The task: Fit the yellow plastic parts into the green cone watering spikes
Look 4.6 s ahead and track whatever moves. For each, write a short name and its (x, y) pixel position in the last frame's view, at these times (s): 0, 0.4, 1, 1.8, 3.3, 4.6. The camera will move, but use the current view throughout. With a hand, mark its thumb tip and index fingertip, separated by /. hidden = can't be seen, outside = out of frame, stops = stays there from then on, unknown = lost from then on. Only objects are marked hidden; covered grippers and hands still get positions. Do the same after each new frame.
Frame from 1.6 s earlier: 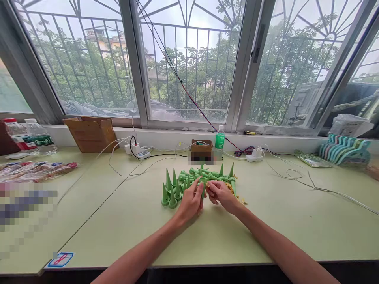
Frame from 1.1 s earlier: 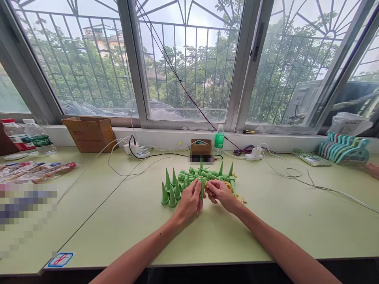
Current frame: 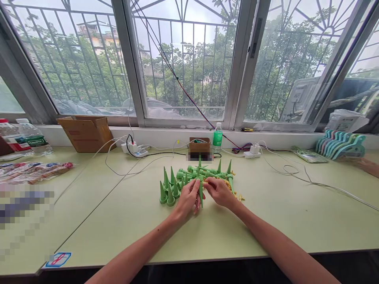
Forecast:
left hand: (202, 180)/(203, 188) (201, 179)/(203, 187) (207, 185)/(202, 176) (208, 186)/(205, 180) (210, 189)/(207, 177) (212, 190)/(208, 181)

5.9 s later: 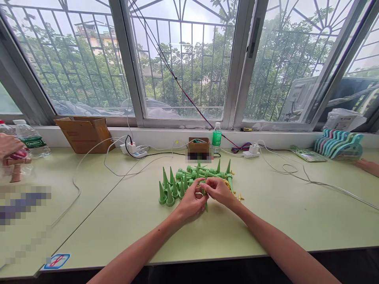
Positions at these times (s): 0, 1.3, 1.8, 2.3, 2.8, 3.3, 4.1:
yellow plastic valve screw: hidden (213, 175) (211, 177) (209, 181) (206, 183) stops
left hand: (211, 194)/(208, 182) (204, 197)/(205, 186) (204, 192)/(206, 189) (204, 192)/(207, 192) (205, 192)/(207, 193) (205, 192)/(207, 195) (204, 191)/(206, 189)
right hand: (201, 184)/(209, 192) (212, 172)/(219, 182) (212, 176)/(214, 181) (210, 183)/(210, 186) (209, 184)/(209, 188) (208, 185)/(209, 189) (205, 184)/(207, 188)

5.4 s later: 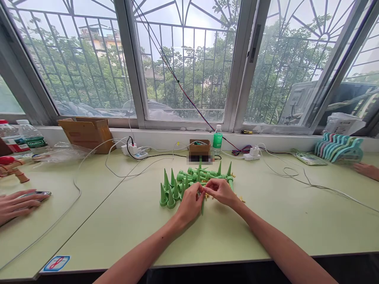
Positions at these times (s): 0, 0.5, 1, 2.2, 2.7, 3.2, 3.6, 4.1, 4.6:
green cone watering spike: (202, 200) (202, 199) (202, 200) (202, 199) (202, 199) (202, 196) (202, 196) (202, 196) (199, 193)
yellow plastic valve screw: (204, 188) (204, 186) (203, 189) (206, 185) (208, 184) (209, 182) stops
left hand: (206, 191)/(204, 196) (206, 190)/(206, 191) (207, 192)/(207, 193) (207, 190)/(208, 188) (205, 190)/(206, 195) (206, 197)/(209, 185) (205, 199)/(208, 187) (204, 199)/(208, 188) (202, 192)/(205, 185)
right hand: (204, 189)/(207, 193) (204, 186)/(207, 192) (201, 191)/(207, 192) (206, 183)/(208, 185) (208, 179)/(209, 184) stops

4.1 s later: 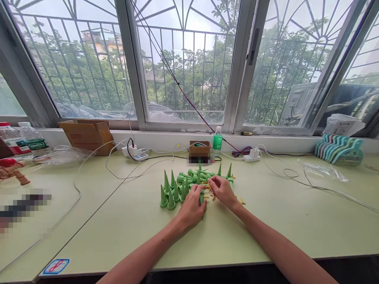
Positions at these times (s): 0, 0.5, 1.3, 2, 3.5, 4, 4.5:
yellow plastic valve body: (206, 199) (204, 192) stops
left hand: (204, 201)/(208, 190) (202, 194)/(205, 187) stops
right hand: (208, 179)/(210, 186) (209, 178)/(211, 184) (209, 179)/(211, 186) (206, 183)/(208, 189) (204, 187)/(204, 190) (204, 186)/(206, 192) (203, 185)/(208, 194)

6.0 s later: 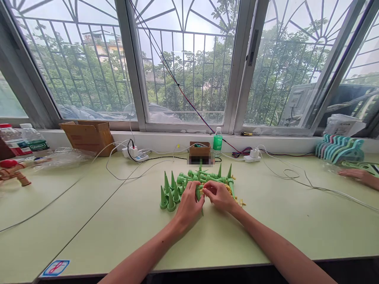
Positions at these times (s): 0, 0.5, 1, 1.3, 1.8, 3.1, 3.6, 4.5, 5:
right hand: (203, 190)/(204, 192) (203, 187)/(209, 197) (204, 185)/(213, 196) (203, 188)/(206, 194) (203, 188)/(207, 196) (203, 186)/(209, 198) (203, 188)/(207, 197) (203, 186)/(210, 197) (203, 190)/(205, 194)

